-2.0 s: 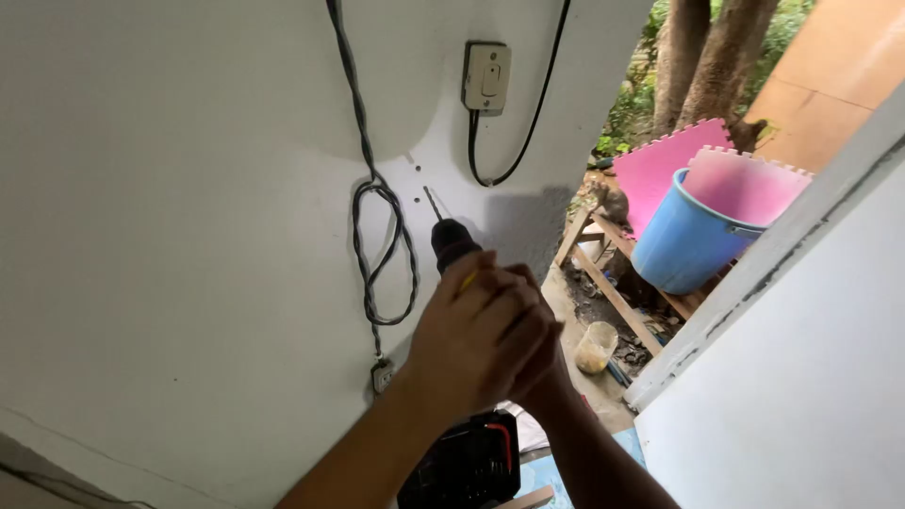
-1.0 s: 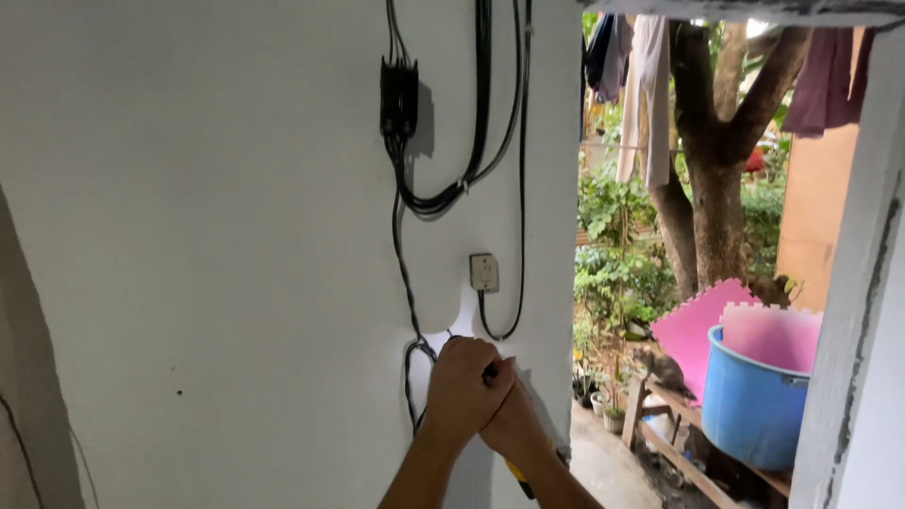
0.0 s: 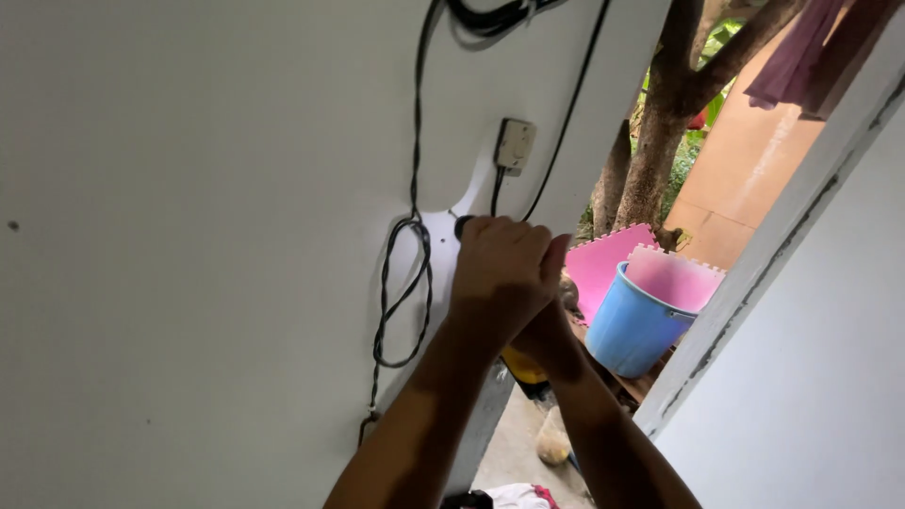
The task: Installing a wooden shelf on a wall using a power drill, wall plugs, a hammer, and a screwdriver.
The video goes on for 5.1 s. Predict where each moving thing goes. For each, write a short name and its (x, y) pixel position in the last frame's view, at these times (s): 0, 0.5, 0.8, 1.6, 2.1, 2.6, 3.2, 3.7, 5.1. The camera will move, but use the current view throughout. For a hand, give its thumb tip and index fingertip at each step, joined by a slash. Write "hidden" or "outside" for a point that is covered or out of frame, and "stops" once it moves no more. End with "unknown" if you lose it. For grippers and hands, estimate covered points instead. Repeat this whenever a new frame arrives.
yellow and black cordless drill: (502, 276) (497, 258) (497, 263) (493, 261) (491, 265) (480, 275) (500, 272) stops
left hand: (567, 242)/(544, 256) (570, 250)/(551, 257) (569, 249)/(550, 258) (565, 255)/(547, 258) (567, 253)/(548, 257) (545, 253)/(525, 268) (578, 259)/(559, 268) (575, 253)/(554, 263) (566, 251)/(551, 263)
right hand: (487, 299)/(496, 264) (488, 308)/(494, 259) (482, 309)/(494, 256) (481, 312)/(495, 259) (479, 313)/(493, 262) (487, 331)/(496, 269) (496, 325)/(503, 268) (495, 331)/(501, 278) (486, 321)/(496, 268)

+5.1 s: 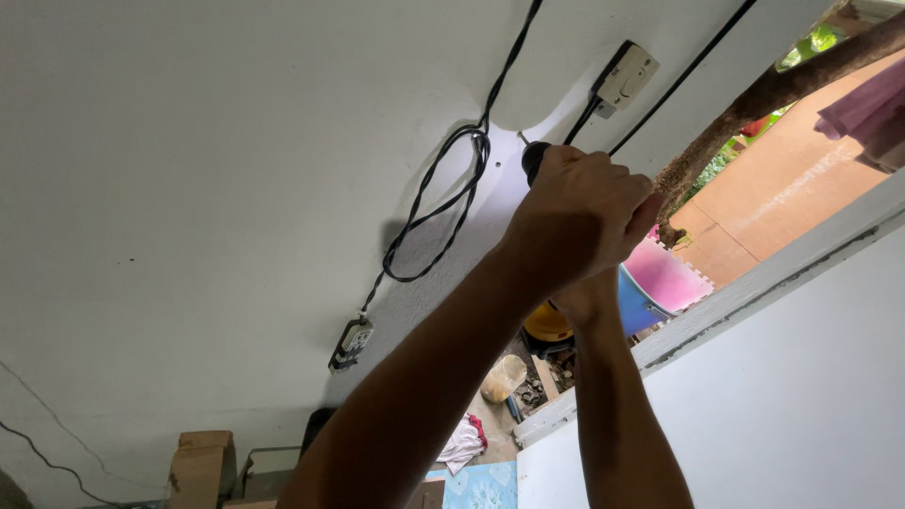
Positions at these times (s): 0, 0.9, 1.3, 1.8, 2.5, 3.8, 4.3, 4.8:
yellow and black cordless drill: (561, 198) (563, 200) (561, 197) (558, 200) (559, 199) (538, 387) outside outside
left hand: (654, 203)/(631, 210) (656, 203)/(636, 209) (656, 204)/(631, 211) (657, 200)/(624, 209) (656, 203)/(630, 209) (589, 421)/(572, 387) outside/(300, 484) outside
right hand: (524, 248)/(555, 199) (528, 245)/(557, 200) (526, 247)/(554, 200) (525, 249)/(552, 201) (523, 246)/(551, 201) (525, 382)/(531, 343) (330, 477)/(350, 453) outside

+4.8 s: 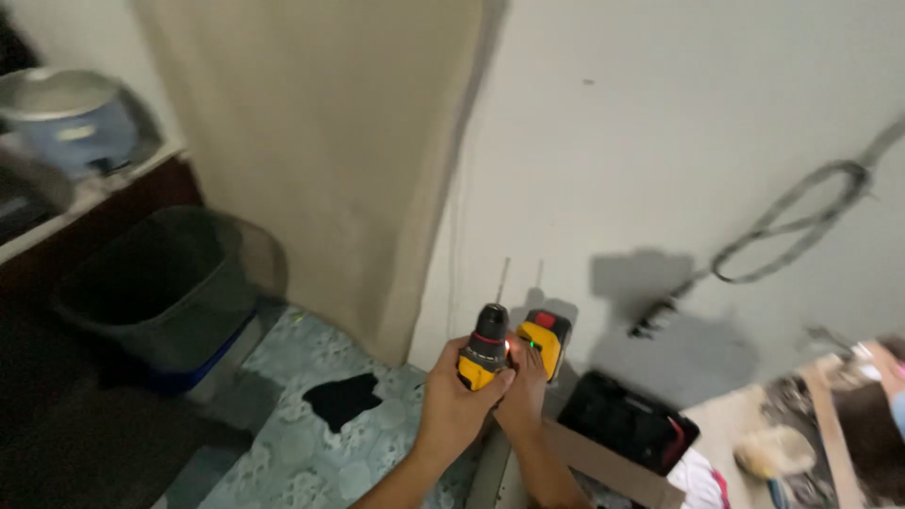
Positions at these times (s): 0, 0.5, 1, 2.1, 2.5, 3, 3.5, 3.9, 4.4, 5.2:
yellow and black cordless drill: (492, 359) (381, 349) (77, 368) outside outside outside outside outside outside outside
left hand: (509, 371)/(486, 343) (384, 361)/(351, 343) (70, 379)/(37, 358) unknown
right hand: (494, 365)/(505, 329) (405, 338)/(389, 338) (106, 365)/(115, 331) outside unknown

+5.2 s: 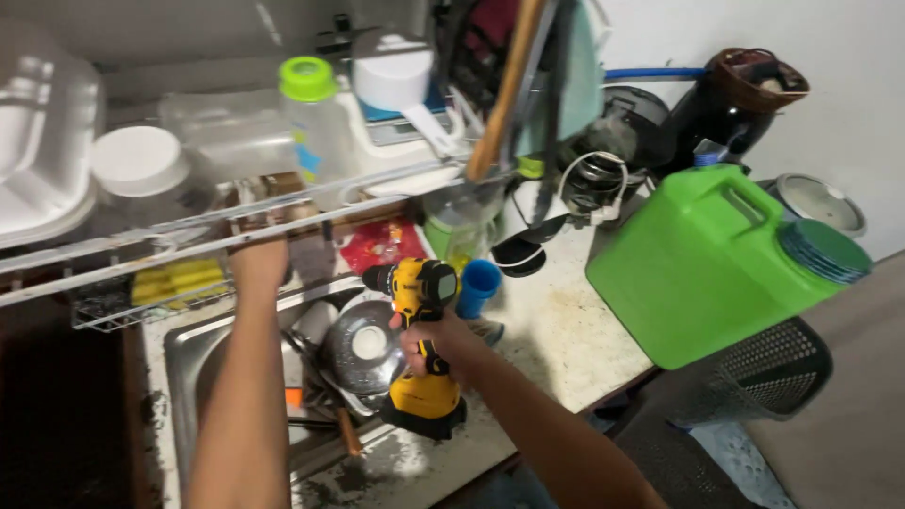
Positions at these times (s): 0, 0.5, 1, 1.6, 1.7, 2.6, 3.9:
yellow and black cordless drill: (423, 322) (526, 418) (728, 476) (769, 406) (788, 404) outside outside
left hand: (274, 208)/(246, 198) (473, 398)/(475, 398) (722, 414)/(727, 426) (798, 371)/(799, 376) (829, 376)/(820, 378) unknown
right hand: (405, 341)/(397, 325) (530, 449)/(527, 418) (744, 479)/(752, 453) (786, 422)/(807, 406) (812, 421)/(839, 404) outside outside

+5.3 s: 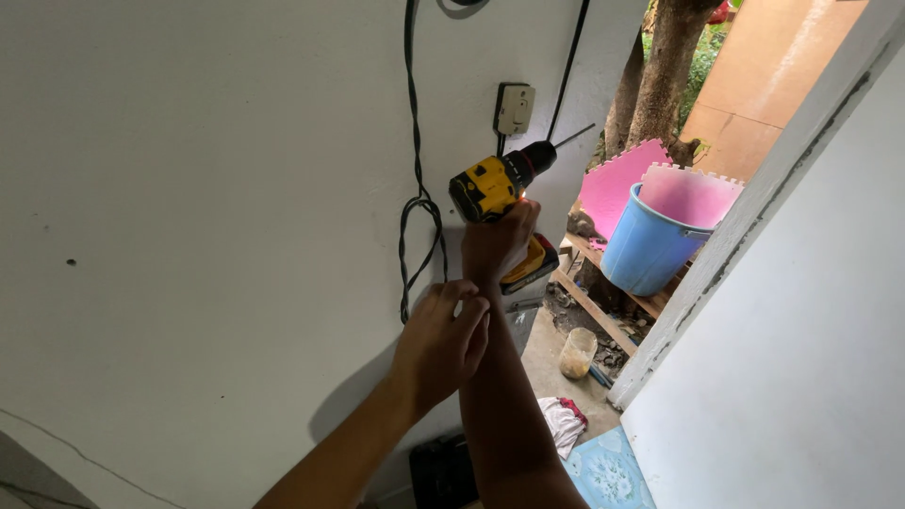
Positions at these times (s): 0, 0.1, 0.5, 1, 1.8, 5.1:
yellow and black cordless drill: (495, 195) (496, 196) (504, 248) (490, 279) (480, 251) (467, 237)
left hand: (487, 320)/(484, 303) (487, 319)/(484, 302) (503, 324)/(507, 296) (554, 333)/(548, 316) (560, 264)/(543, 254) (535, 285)/(537, 257)
right hand: (483, 207)/(509, 208) (487, 209)/(510, 209) (491, 272)/(516, 246) (496, 340)/(509, 293) (488, 323)/(511, 279) unknown

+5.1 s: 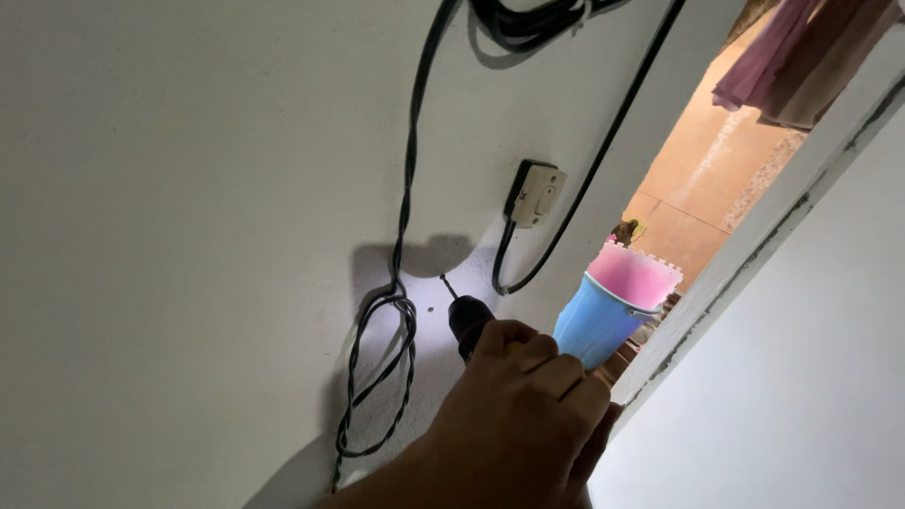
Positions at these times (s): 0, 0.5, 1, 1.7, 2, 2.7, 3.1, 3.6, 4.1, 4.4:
yellow and black cordless drill: (492, 353) (499, 351) (502, 355) (519, 396) (560, 480) (504, 301) (496, 297) (492, 485) outside outside
left hand: (588, 434)/(589, 393) (615, 426)/(592, 406) (591, 441)/(615, 383) (661, 485)/(635, 470) outside (498, 369)/(468, 322) (490, 373)/(473, 332) outside/(439, 496) unknown

